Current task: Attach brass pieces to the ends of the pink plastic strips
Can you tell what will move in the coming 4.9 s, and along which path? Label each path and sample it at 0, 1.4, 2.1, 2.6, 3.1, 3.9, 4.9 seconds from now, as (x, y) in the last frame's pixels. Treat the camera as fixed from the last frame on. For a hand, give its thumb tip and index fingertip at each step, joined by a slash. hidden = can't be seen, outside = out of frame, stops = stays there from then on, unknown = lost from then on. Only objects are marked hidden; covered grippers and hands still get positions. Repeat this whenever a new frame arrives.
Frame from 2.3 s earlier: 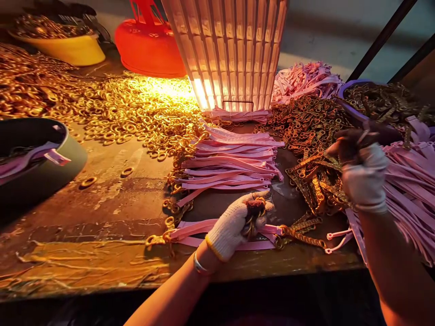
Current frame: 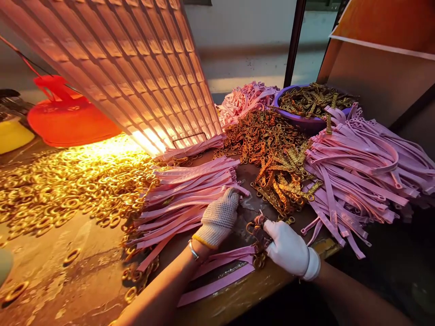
handful of brass rings: hidden hidden hidden hidden (157, 293) (211, 269) hidden
pink plastic strip: (204, 192) (190, 231) (193, 233) (191, 238) (171, 279) stops
flat brass piece: (259, 225) (230, 239) (238, 236) (243, 246) (269, 236) stops
flat brass piece: hidden hidden hidden hidden (248, 190) (230, 235) (236, 236)
left hand: (233, 204)/(237, 197) (225, 243)/(225, 256) (235, 250)/(238, 257) (220, 265)/(224, 265) (174, 243)/(192, 243) (230, 244)/(235, 227) (223, 234)/(226, 227)
right hand: (269, 241)/(259, 238) (242, 240)/(243, 244) (251, 245)/(247, 242) (251, 253)/(254, 252) (253, 198)/(254, 199) (242, 230)/(226, 227) (235, 248)/(227, 238)

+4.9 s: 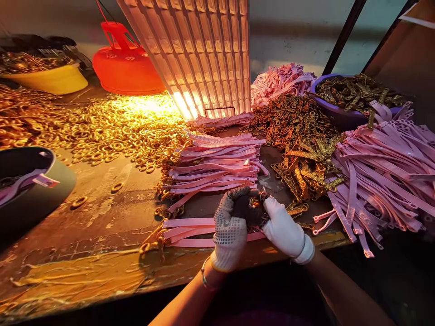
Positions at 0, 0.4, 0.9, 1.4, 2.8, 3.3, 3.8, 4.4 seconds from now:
pink plastic strip: hidden hidden (206, 171) (205, 183) (222, 209) (197, 208) stops
flat brass piece: (260, 200) (257, 198) (272, 188) (260, 192) (270, 200) stops
flat brass piece: hidden hidden hidden hidden hidden hidden (291, 151) (268, 181)
left hand: (247, 196)/(249, 193) (254, 207)/(254, 204) (248, 175)/(250, 171) (239, 192)/(242, 195) (184, 211)/(187, 214) (234, 188)/(248, 193) (244, 198)/(246, 193) (249, 206)/(253, 190)
right hand: (254, 212)/(248, 202) (262, 217)/(261, 213) (273, 205)/(267, 206) (268, 212)/(252, 200) (276, 209)/(272, 207) unknown

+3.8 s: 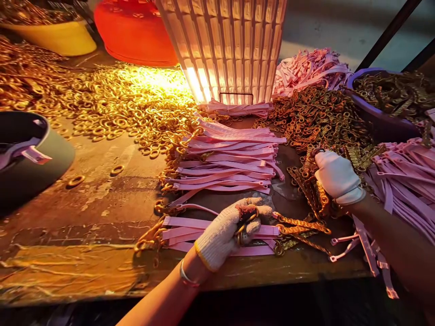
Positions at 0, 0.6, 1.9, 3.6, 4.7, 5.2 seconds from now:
handful of brass rings: (245, 229) (247, 239) (239, 254) hidden hidden hidden
pink plastic strip: hidden hidden hidden hidden (216, 200) (238, 206)
flat brass piece: (316, 158) (293, 198) (270, 231) (289, 207) (269, 219) (284, 213)
left hand: (258, 208)/(260, 201) (265, 223)/(270, 201) (273, 232)/(268, 246) unknown
right hand: (319, 163)/(316, 165) (287, 202)/(278, 191) (269, 239)/(259, 225) (282, 220)/(269, 211) (273, 233)/(270, 229) (284, 226)/(282, 219)

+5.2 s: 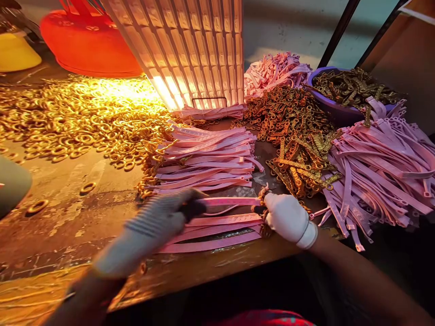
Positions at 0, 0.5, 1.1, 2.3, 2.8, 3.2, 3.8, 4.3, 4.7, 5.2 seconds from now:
handful of brass rings: hidden (193, 222) (221, 220) (231, 222) (234, 228) hidden hidden hidden hidden hidden
pink plastic strip: (221, 201) (183, 211) stops
flat brass piece: (263, 198) (294, 208) stops
flat brass piece: hidden hidden (274, 152) (251, 201) (253, 200) (256, 193) (244, 199) (228, 217) (217, 205) (236, 199)
left hand: (209, 209)/(208, 211) (204, 194)/(209, 199) (227, 197)/(239, 190) (236, 193)/(248, 196) (250, 205)/(253, 196) (247, 210)/(247, 190) (233, 208)/(227, 189) (210, 211)/(205, 196) (200, 206)/(203, 192) (221, 216)/(221, 201)
right hand: (267, 211)/(264, 206) (272, 171)/(274, 170) (275, 160)/(273, 162) (255, 207)/(245, 198) (265, 203)/(252, 185) (253, 204)/(248, 197) (233, 188)/(237, 180) (216, 188)/(218, 182) (203, 224)/(206, 198) (226, 186)/(232, 177)

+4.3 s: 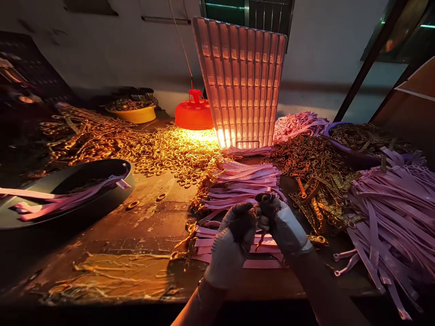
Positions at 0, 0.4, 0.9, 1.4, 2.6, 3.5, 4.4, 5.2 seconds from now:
pink plastic strip: hidden hidden hidden hidden hidden (236, 165) (238, 206) (236, 214)
flat brass piece: (264, 225) (258, 214) (268, 215) (264, 218) (265, 230) (269, 238) (269, 223) (276, 225)
left hand: (253, 218)/(248, 208) (247, 212)/(247, 205) (257, 224)/(259, 213) (255, 224)/(256, 222) (269, 229)/(263, 235) (267, 162)/(267, 166) (268, 214)/(260, 228) (270, 232)/(269, 239)
right hand: (261, 200)/(258, 199) (252, 223)/(251, 208) (264, 202)/(266, 198) (258, 218)/(260, 213) (277, 244)/(275, 242) (277, 239)/(275, 245) (280, 234)/(273, 232) (280, 229)/(274, 224)

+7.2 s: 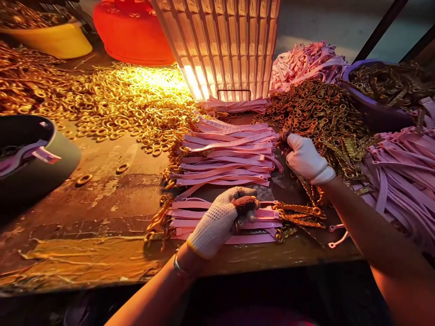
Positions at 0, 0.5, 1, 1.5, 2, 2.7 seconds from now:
handful of brass rings: (243, 218) (255, 249) hidden hidden hidden hidden
pink plastic strip: hidden hidden hidden (214, 147) (217, 141) (218, 189)
flat brass piece: (285, 141) (271, 221) (272, 225) (272, 216) (283, 207) (264, 205)
left hand: (256, 198)/(257, 198) (270, 213)/(272, 216) (275, 234)/(265, 231) (261, 145)/(265, 142) (267, 140)/(267, 144) (261, 222)/(265, 220)
right hand: (287, 152)/(277, 149) (272, 228)/(256, 211) (273, 239)/(272, 237) (280, 224)/(271, 219) (289, 227)/(274, 207) (276, 218)/(267, 215)

